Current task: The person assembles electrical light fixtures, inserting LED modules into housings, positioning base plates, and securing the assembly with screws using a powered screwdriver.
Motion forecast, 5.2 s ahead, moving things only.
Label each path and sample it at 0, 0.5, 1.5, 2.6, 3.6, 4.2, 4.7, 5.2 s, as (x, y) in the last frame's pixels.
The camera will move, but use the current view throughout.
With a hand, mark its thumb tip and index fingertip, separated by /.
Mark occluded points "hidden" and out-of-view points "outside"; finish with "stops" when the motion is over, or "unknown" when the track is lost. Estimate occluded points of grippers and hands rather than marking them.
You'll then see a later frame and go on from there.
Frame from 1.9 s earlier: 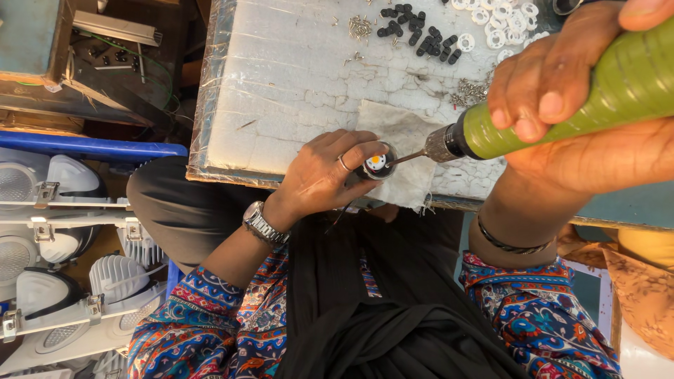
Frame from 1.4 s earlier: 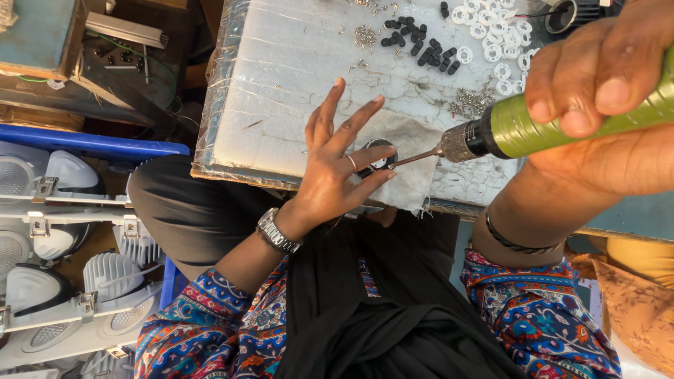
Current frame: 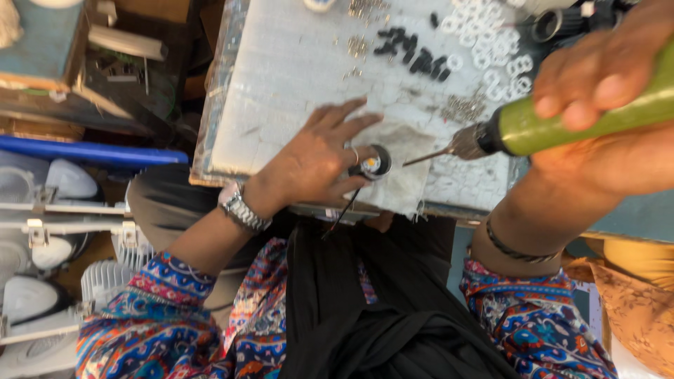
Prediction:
green powered screwdriver: (574, 114) outside outside (655, 20) (519, 148) (523, 158) (502, 161) (508, 152)
black LED light housing: (372, 163) (368, 164) (363, 170) (361, 168) (379, 188) (377, 188) (379, 184) (380, 181)
left hand: (363, 187)/(374, 156) (354, 198)/(361, 177) (350, 195)/(369, 183) (362, 196)/(371, 175) (361, 199)/(373, 182) (363, 200)/(362, 184) (366, 201)/(362, 183) (372, 200)/(364, 183)
right hand: outside/(636, 57) outside/(610, 41) outside/(598, 39) outside/(576, 30) (627, 149)/(565, 128) (600, 170)/(571, 162) (561, 181)/(547, 178) (585, 168)/(530, 141)

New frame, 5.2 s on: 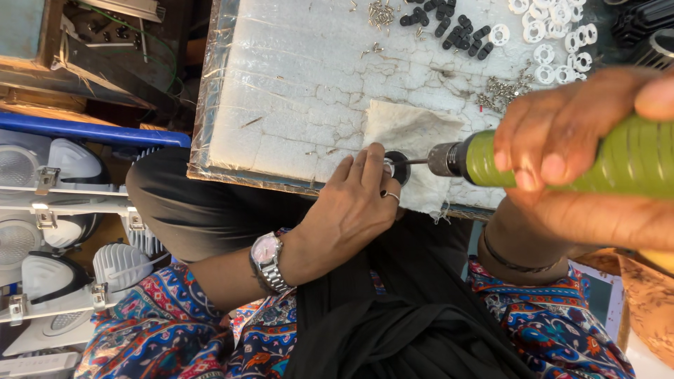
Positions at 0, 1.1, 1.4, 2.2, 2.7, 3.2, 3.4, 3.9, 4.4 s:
green powered screwdriver: (563, 158) (591, 123) (586, 130) outside outside outside outside outside outside
black LED light housing: (393, 169) (383, 178) (383, 182) (393, 165) (393, 169) (393, 169) (393, 169) (403, 161) (405, 165)
left hand: (383, 197)/(374, 178) (377, 201)/(387, 155) (378, 200)/(391, 159) (412, 206)/(418, 129) (451, 78)/(461, 78) (477, 90)/(467, 86) (480, 76)/(464, 75) (394, 188)/(393, 181) (398, 194)/(383, 190)
right hand: outside/(596, 144) outside/(671, 108) outside/(662, 123) outside outside outside outside outside outside

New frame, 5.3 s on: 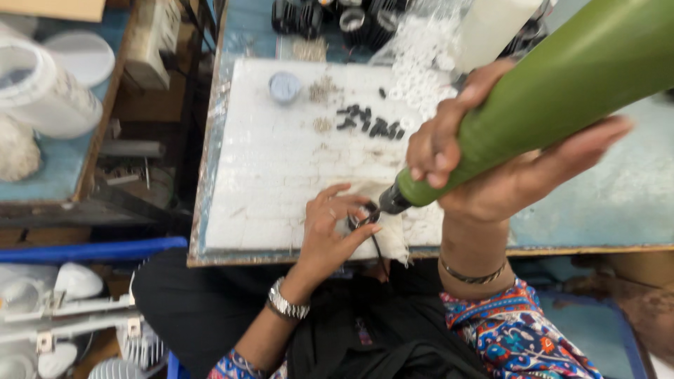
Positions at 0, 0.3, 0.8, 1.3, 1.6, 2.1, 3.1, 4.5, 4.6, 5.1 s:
green powered screwdriver: (537, 105) (492, 157) (473, 156) (470, 145) (452, 130) (421, 136) (367, 137) (423, 136) (428, 133) (457, 129)
left hand: (378, 231)/(362, 211) (374, 242)/(364, 186) (373, 233)/(371, 190) (374, 233)/(372, 187) (376, 231)/(369, 190) (377, 232)/(370, 201) (376, 233)/(369, 202) (372, 233)/(371, 198) stops
right hand: (651, 135)/(475, 116) (607, 152)/(510, 119) (556, 159)/(482, 127) (580, 151)/(459, 123) (562, 145)/(417, 140) (487, 165)/(371, 150) (430, 153)/(340, 153) (527, 126)/(395, 138) (533, 130)/(402, 132) (562, 115)/(436, 120)

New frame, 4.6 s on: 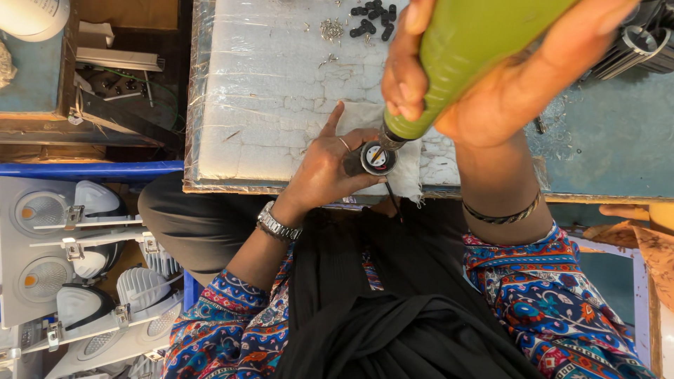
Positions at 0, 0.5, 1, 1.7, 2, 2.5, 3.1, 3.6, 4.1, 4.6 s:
green powered screwdriver: (469, 51) (512, 45) (516, 46) (502, 35) outside outside outside outside outside outside
black LED light housing: (375, 159) (376, 161) (381, 160) (378, 156) (375, 160) (374, 162) (369, 173) (373, 173) (371, 168) (376, 159)
left hand: (382, 181)/(381, 139) (380, 183)/(383, 135) (383, 187)/(384, 131) (381, 181)/(380, 133) (384, 197)/(380, 155) (372, 175)/(355, 174) (362, 170)/(348, 167) (366, 176)/(355, 164) (361, 173)/(383, 157) (379, 189)/(390, 145)
right hand: (648, 42)/(430, 49) outside/(483, 30) outside/(489, 37) outside/(458, 53) outside/(515, 21) outside/(557, 25) outside/(542, 21) outside/(533, 18) outside/(531, 47) outside

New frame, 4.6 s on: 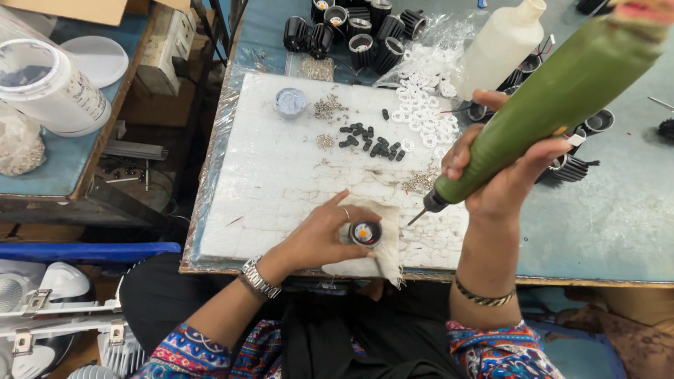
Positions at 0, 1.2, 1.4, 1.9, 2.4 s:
green powered screwdriver: (537, 111) (511, 60) (509, 62) (490, 88) (470, 167)
black LED light housing: (364, 233) (373, 222) stops
left hand: (369, 257)/(378, 221) (404, 183)/(403, 182) (399, 161)/(388, 173) (60, 212)/(87, 154) (370, 245)/(366, 197)
right hand: (575, 155)/(476, 121) (593, 58)/(497, 58) (580, 66)/(489, 68) (576, 80)/(485, 82) (555, 151)/(489, 127)

